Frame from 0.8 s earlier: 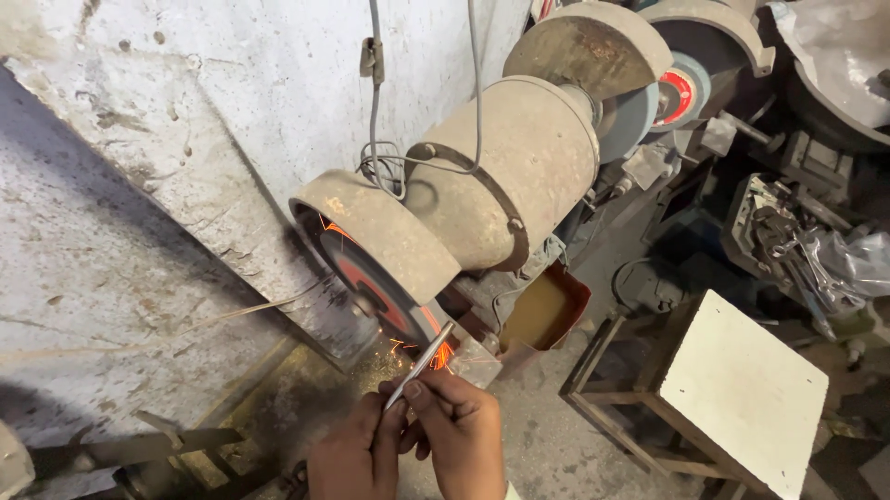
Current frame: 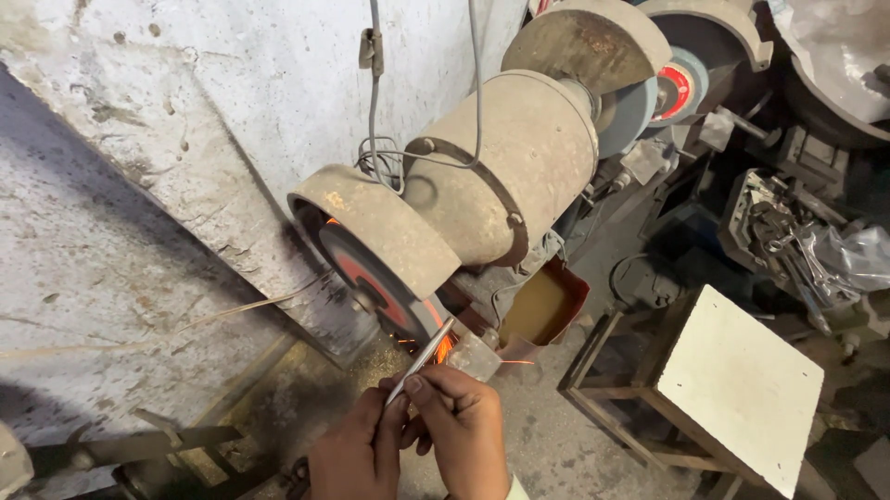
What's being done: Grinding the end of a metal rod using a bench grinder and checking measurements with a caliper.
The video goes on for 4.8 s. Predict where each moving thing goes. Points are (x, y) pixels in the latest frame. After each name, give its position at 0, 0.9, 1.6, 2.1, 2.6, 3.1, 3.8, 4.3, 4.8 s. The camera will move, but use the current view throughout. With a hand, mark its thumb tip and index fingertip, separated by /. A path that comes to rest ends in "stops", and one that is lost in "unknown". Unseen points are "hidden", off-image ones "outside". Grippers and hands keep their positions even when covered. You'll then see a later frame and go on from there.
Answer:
left hand: (394, 402)/(398, 378) (390, 416)/(391, 397) (392, 401)/(402, 414) (392, 400)/(394, 374) (389, 402)/(398, 376) (389, 408)/(394, 388) (392, 404)/(393, 393) (391, 402)/(397, 382) (391, 399)/(396, 372)

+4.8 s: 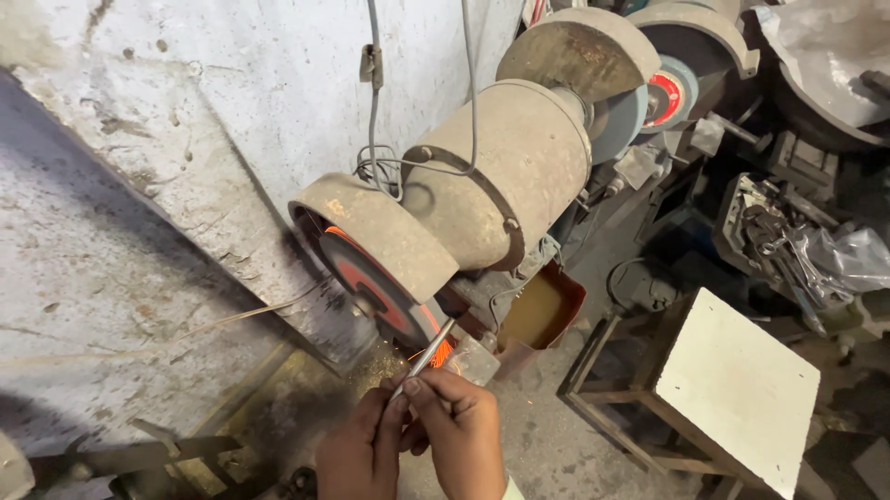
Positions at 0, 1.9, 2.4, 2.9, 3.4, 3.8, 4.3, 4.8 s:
thin silver metal rod: (420, 362) hidden hidden (451, 444) (438, 385) (419, 359) stops
right hand: (414, 383)/(396, 386) (558, 330)/(565, 324) unknown

